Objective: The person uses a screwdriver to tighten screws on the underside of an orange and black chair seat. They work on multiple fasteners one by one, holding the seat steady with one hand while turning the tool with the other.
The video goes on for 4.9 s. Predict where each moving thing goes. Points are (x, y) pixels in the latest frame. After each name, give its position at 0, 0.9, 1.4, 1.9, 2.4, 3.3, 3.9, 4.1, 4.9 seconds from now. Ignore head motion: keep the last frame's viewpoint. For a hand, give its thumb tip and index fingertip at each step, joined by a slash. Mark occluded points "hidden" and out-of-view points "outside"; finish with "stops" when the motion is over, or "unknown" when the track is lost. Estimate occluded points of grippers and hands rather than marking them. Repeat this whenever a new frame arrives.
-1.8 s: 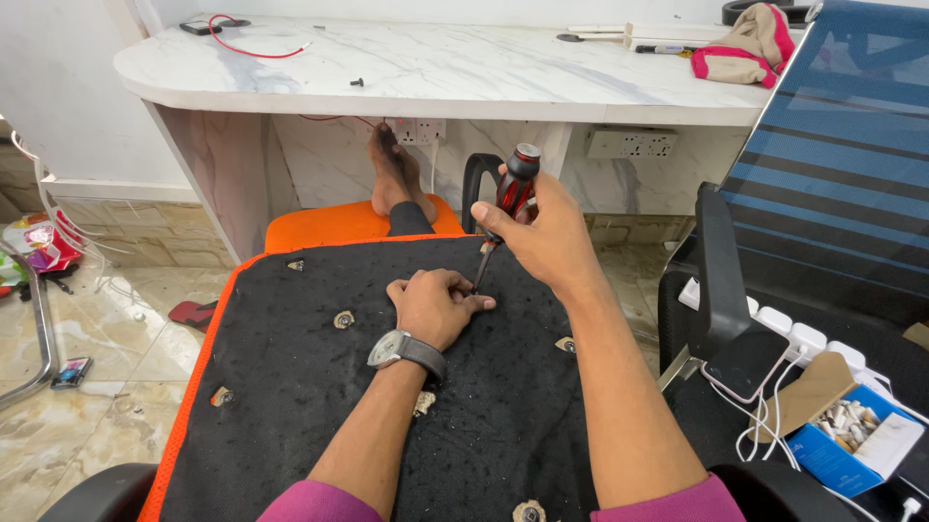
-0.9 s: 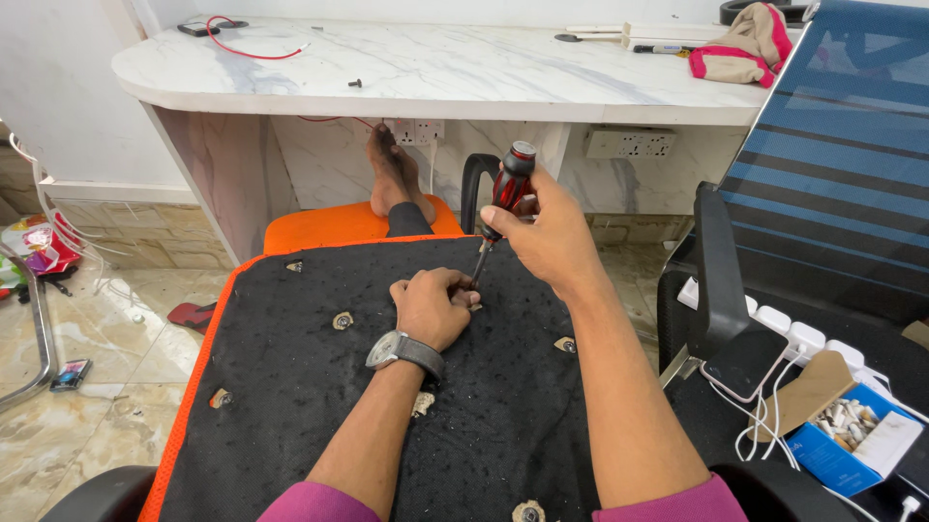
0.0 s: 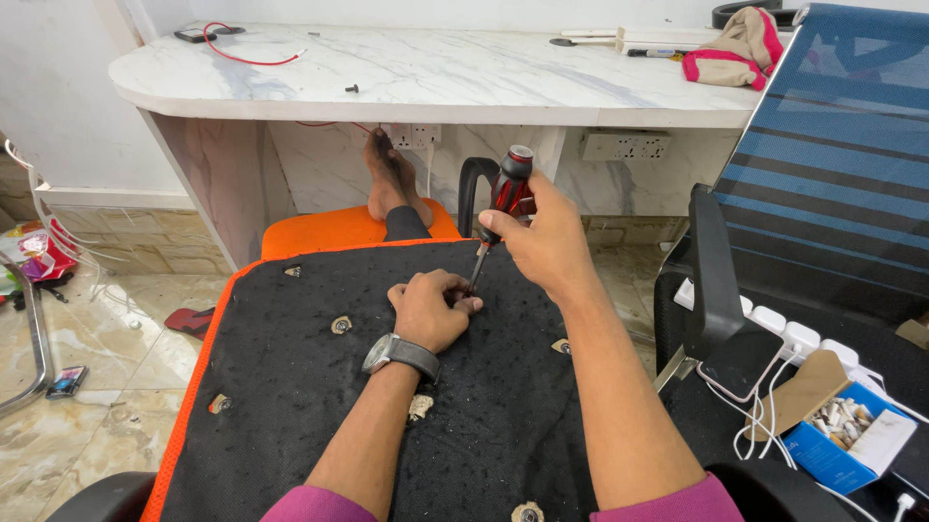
right hand: (484, 217)/(502, 195) (473, 217)/(497, 193) (474, 216)/(500, 184) (480, 217)/(495, 176) (489, 219)/(503, 175) (488, 222)/(495, 188) (487, 224)/(500, 175) stops

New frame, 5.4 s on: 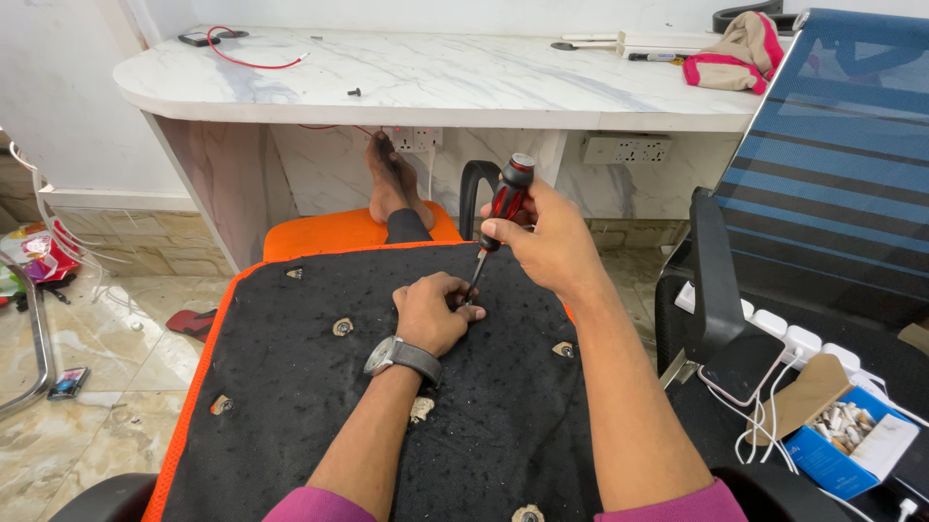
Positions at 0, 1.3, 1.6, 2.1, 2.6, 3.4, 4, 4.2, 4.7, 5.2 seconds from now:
left hand: (484, 314)/(472, 299) (452, 281)/(455, 268) stops
right hand: (487, 225)/(496, 197) (472, 232)/(500, 211) (478, 231)/(495, 210) (481, 225)/(500, 207) (477, 231)/(503, 208) (476, 225)/(496, 212) (485, 221)/(505, 202) (486, 222)/(504, 203) (496, 204)/(512, 198) (473, 226)/(490, 210)

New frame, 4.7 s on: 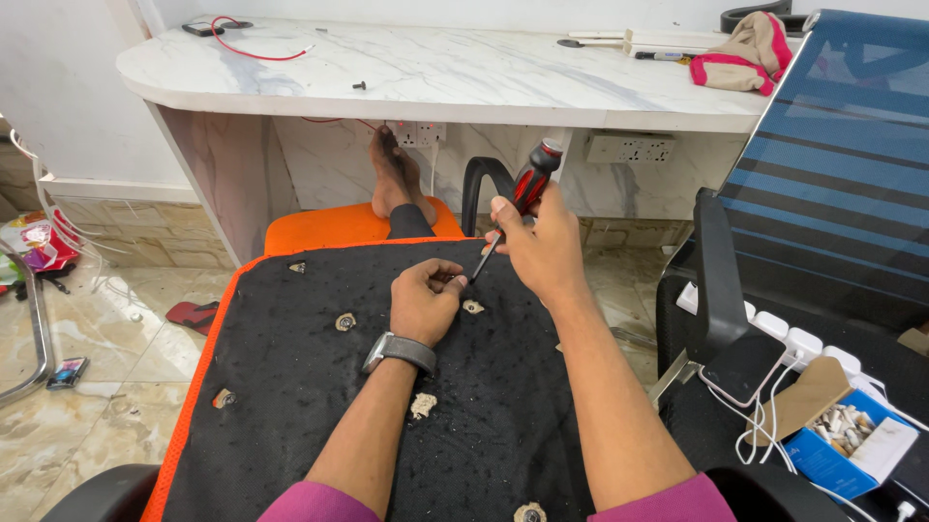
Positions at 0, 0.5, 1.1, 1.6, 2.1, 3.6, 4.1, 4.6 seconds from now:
red and black screwdriver: (520, 203) (496, 218) (498, 212) (516, 213) (512, 215) (505, 204) stops
left hand: (461, 280)/(458, 270) (461, 280)/(458, 272) (463, 281)/(459, 271) (475, 290)/(478, 280) (471, 298)/(478, 288) (468, 301)/(472, 280) (482, 308)/(475, 280) (481, 309)/(476, 280)
right hand: (499, 201)/(515, 195) (476, 223)/(493, 207) (477, 219)/(493, 208) (497, 214)/(512, 200) (491, 220)/(504, 209) (483, 220)/(500, 192) (464, 228)/(497, 220) (477, 214)/(499, 198)

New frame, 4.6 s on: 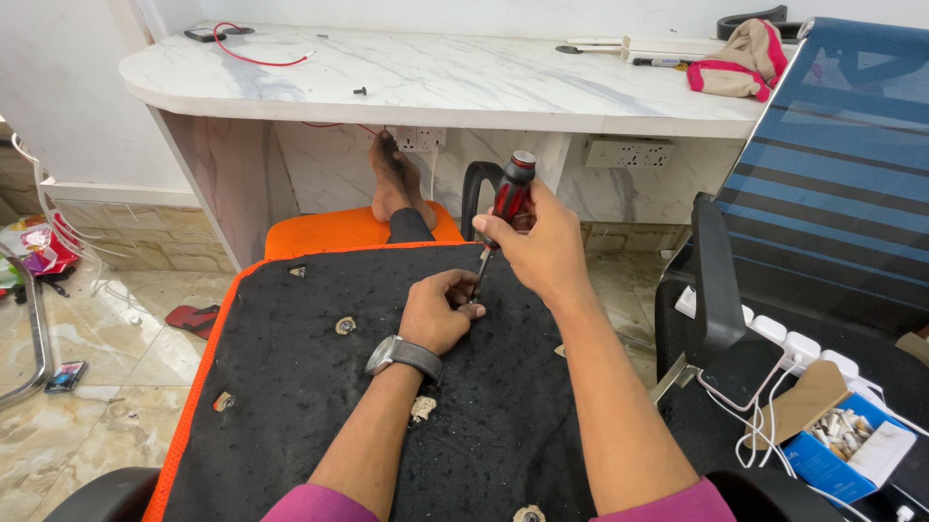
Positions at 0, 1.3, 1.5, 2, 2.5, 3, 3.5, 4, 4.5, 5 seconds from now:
left hand: (480, 313)/(475, 283) (482, 293)/(476, 280) (484, 289)/(479, 277) (489, 283)/(488, 269) (493, 282)/(497, 272) (492, 285)/(494, 272) (485, 290)/(487, 274) (479, 291)/(485, 270) (479, 293)/(490, 278) (473, 296)/(489, 277)
right hand: (476, 218)/(498, 202) (486, 219)/(496, 192) (486, 220)/(501, 198) (486, 226)/(502, 205) (493, 226)/(501, 207) (499, 225)/(504, 185) (492, 227)/(498, 196) (487, 226)/(498, 216) (494, 231)/(497, 205) (503, 231)/(507, 194)

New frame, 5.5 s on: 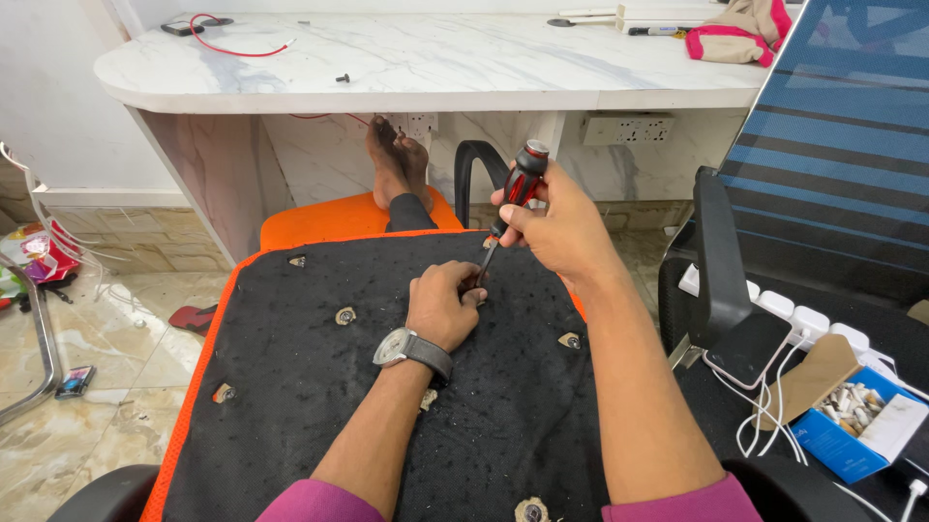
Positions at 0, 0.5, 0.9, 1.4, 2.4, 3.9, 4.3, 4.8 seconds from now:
right hand: (499, 208)/(510, 171) (491, 209)/(502, 174) (478, 213)/(499, 197) (492, 208)/(513, 209) (485, 207)/(502, 204) (485, 214)/(501, 209) (489, 200)/(526, 198) (476, 209)/(498, 217)

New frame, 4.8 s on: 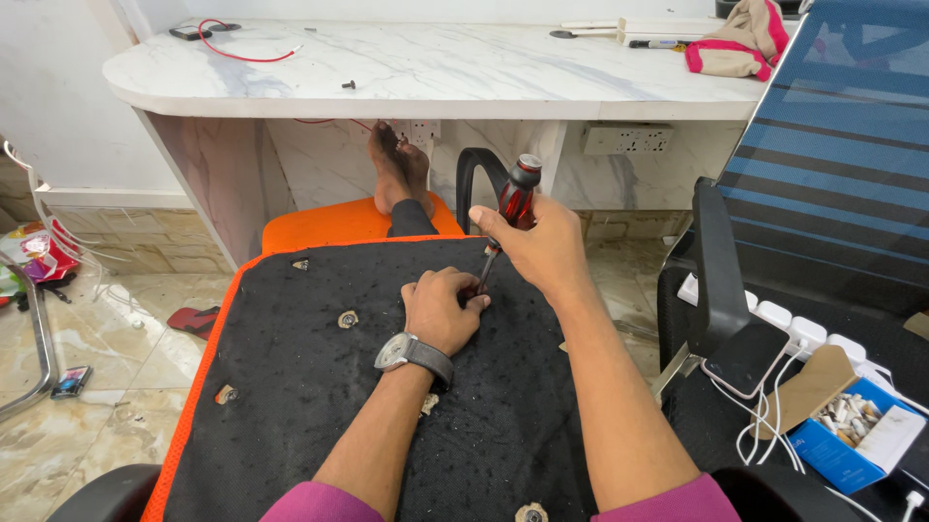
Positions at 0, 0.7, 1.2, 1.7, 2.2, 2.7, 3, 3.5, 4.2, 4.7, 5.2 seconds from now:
right hand: (477, 215)/(499, 224) (498, 216)/(507, 206) (501, 211)/(519, 197) (498, 224)/(511, 192) (502, 215)/(515, 186) (499, 224)/(517, 192) (491, 219)/(519, 209) (485, 214)/(516, 200) (501, 223)/(512, 196) (511, 218)/(516, 191) (505, 220)/(502, 205)

